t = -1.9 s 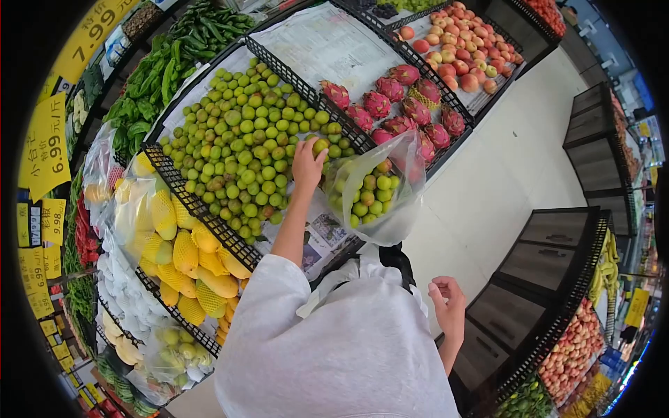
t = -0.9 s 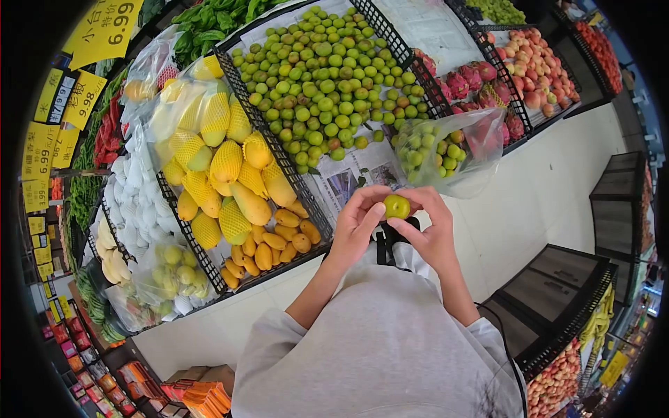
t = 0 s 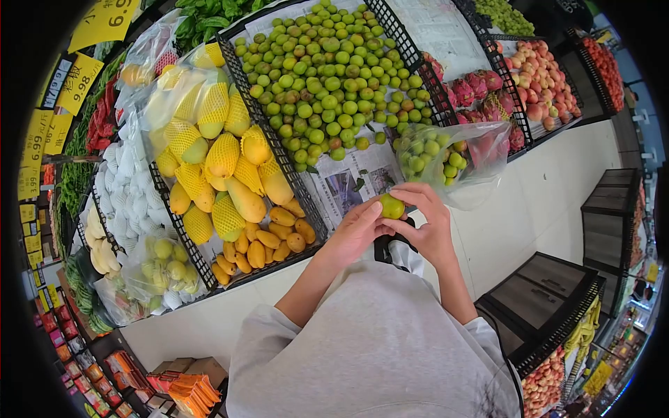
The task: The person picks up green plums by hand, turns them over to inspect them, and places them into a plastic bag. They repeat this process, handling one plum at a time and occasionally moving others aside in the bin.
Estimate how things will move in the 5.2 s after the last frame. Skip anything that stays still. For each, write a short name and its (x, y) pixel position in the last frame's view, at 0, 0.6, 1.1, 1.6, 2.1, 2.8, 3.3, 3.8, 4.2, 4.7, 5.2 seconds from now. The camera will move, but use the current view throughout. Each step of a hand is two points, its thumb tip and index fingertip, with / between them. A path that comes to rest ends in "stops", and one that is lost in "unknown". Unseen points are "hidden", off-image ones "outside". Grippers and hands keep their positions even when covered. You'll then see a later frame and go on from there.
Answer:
yellowish green plum: (391, 206) (386, 198) (386, 204) (428, 212) (486, 204) (457, 162) (471, 159) stops
left hand: (372, 200)/(399, 202) (377, 210)/(384, 181) (359, 205)/(380, 188) (432, 216)/(435, 194) (501, 191)/(502, 191) (482, 164)/(462, 157) (497, 149)/(491, 132) (421, 139)/(420, 139) (400, 115)/(393, 103) (395, 107)/(393, 102) (397, 199)/(397, 171)
right hand: (388, 220)/(397, 195) (386, 211)/(389, 183) (379, 216)/(384, 191) (426, 225)/(441, 198) (503, 205)/(516, 190) (511, 162)/(511, 144) (511, 159)/(512, 143) (512, 166)/(512, 161) (517, 223)/(518, 219) (492, 260)/(493, 257) (409, 206)/(418, 186)

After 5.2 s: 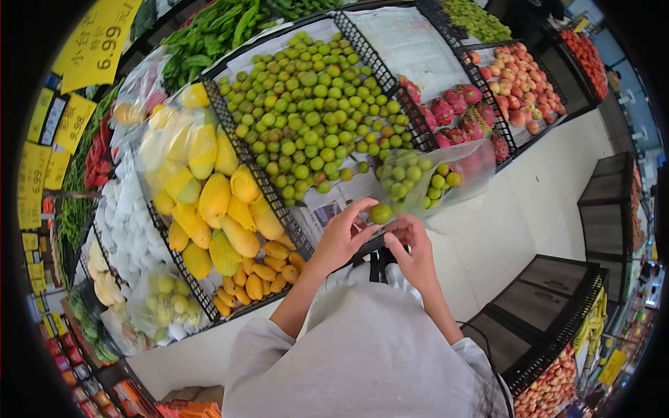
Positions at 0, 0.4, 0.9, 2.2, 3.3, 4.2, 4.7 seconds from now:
green plum: (382, 214) (349, 228) (335, 224) (349, 249) (382, 249) (455, 183) hidden
left hand: (376, 231)/(374, 204) (344, 245)/(342, 220) (314, 223)/(341, 223) (349, 267)/(341, 244) (384, 262)/(384, 237) (463, 189)/(456, 175) (447, 163)/(441, 142)
right hand: (388, 237)/(396, 217) (348, 241)/(346, 212) (322, 243)/(337, 217) (354, 258)/(350, 239) (381, 258)/(385, 239) (503, 183)/(514, 181) (493, 176)/(496, 163)

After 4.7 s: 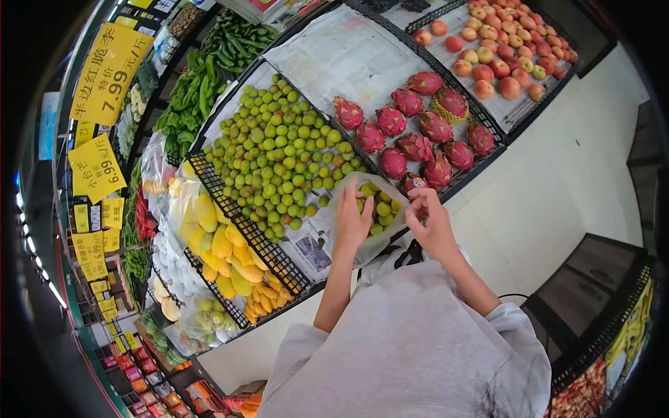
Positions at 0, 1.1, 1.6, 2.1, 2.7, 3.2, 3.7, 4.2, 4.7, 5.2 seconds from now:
green plum: hidden hidden hidden (300, 250) (273, 282) (268, 289) (269, 298) (279, 290) (285, 282) (275, 276)
left hand: (368, 199)/(356, 178) (316, 188)/(314, 175) (317, 172)/(319, 170) (295, 260)/(302, 244) (266, 277)/(279, 275) (259, 279)/(277, 289) (259, 289)/(282, 295) (279, 283)/(284, 286) (285, 273)/(289, 278) (273, 266)/(278, 272)
right hand: (408, 212)/(413, 194) (399, 236)/(401, 237) (384, 287)/(386, 288) (316, 286)/(320, 279) (270, 290)/(267, 278) (266, 298)/(265, 284) (267, 307)/(262, 294) (399, 360)/(414, 345) (402, 323)/(409, 320) (400, 314)/(406, 312)

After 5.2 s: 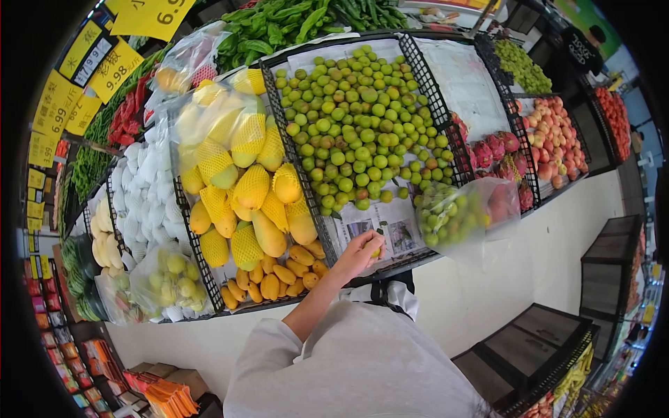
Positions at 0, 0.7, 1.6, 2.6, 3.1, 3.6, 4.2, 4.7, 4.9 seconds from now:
green plum: (375, 252) (362, 247) (379, 230) hidden hidden hidden hidden hidden hidden
green plum: (402, 192) (402, 192) (402, 192) (402, 192) hidden hidden (425, 225) (423, 254) (412, 254)
left hand: (381, 238)/(382, 247) (366, 235)/(368, 244) (376, 216)/(388, 219) (402, 229)/(402, 234) (405, 204)/(411, 190) (400, 199)/(408, 189) (420, 240)/(421, 212) (405, 262)/(409, 235) (389, 252)/(404, 238)
right hand: (428, 325)/(428, 325) (432, 314)/(431, 315) (420, 346)/(418, 347) (428, 299)/(427, 297) (437, 321)/(436, 319) (556, 371)/(537, 363) (480, 287)/(476, 298) (412, 268)/(422, 242) (404, 268)/(409, 245)

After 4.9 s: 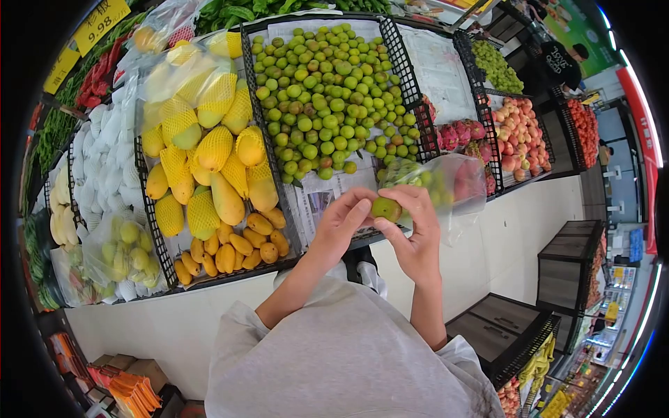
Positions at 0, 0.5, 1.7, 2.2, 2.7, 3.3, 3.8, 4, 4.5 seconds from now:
green plum: (386, 209) (368, 221) hidden hidden hidden hidden hidden hidden hidden
green plum: hidden hidden hidden hidden hidden (428, 147) (404, 206) (377, 214) (394, 227)
left hand: (362, 204)/(377, 193) (346, 213)/(383, 222) (337, 100)/(360, 104) (371, 197)/(370, 202) (385, 145)/(387, 140) (423, 157)/(429, 141) (391, 205)/(401, 193) (363, 200)/(382, 203) (385, 209)/(402, 222)
right hand: (378, 220)/(385, 193) (358, 237)/(369, 203) (373, 262)/(378, 243) (377, 262)/(382, 248) (402, 278)/(408, 268) (406, 270)/(413, 262) (408, 222)/(417, 204) (380, 225)/(392, 207) (387, 235)/(399, 217)

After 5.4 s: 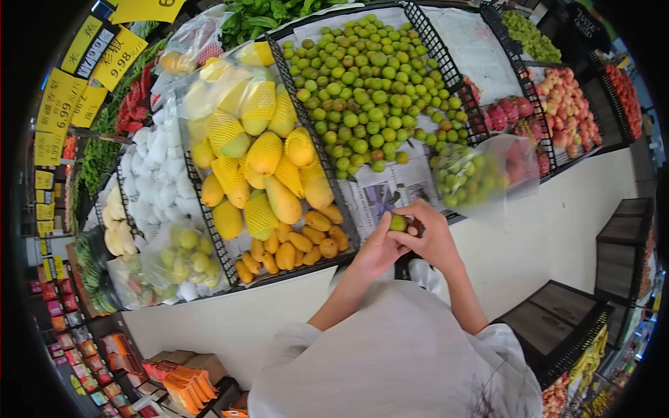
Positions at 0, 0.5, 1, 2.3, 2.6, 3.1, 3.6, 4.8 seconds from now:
green plum: (397, 223) (443, 227) (472, 238) (561, 256) (509, 176) hidden hidden hidden
clear plastic bag of plums: (481, 176) (481, 176) (481, 176) (481, 176) (481, 176) (505, 179) (453, 187) (488, 175)
left hand: (383, 212)/(409, 220) (440, 219)/(442, 223) (464, 221)/(476, 240) (500, 204)/(496, 187) (483, 216)/(479, 203) (475, 209)/(471, 200) (464, 223)/(459, 223) (468, 232)/(460, 222)
right hand: (394, 236)/(400, 213) (432, 234)/(447, 216) (465, 244)/(480, 226) (574, 249)/(558, 271) (509, 165)/(506, 169) (539, 154)/(539, 146) (487, 213)/(474, 218) (524, 181)/(517, 200)

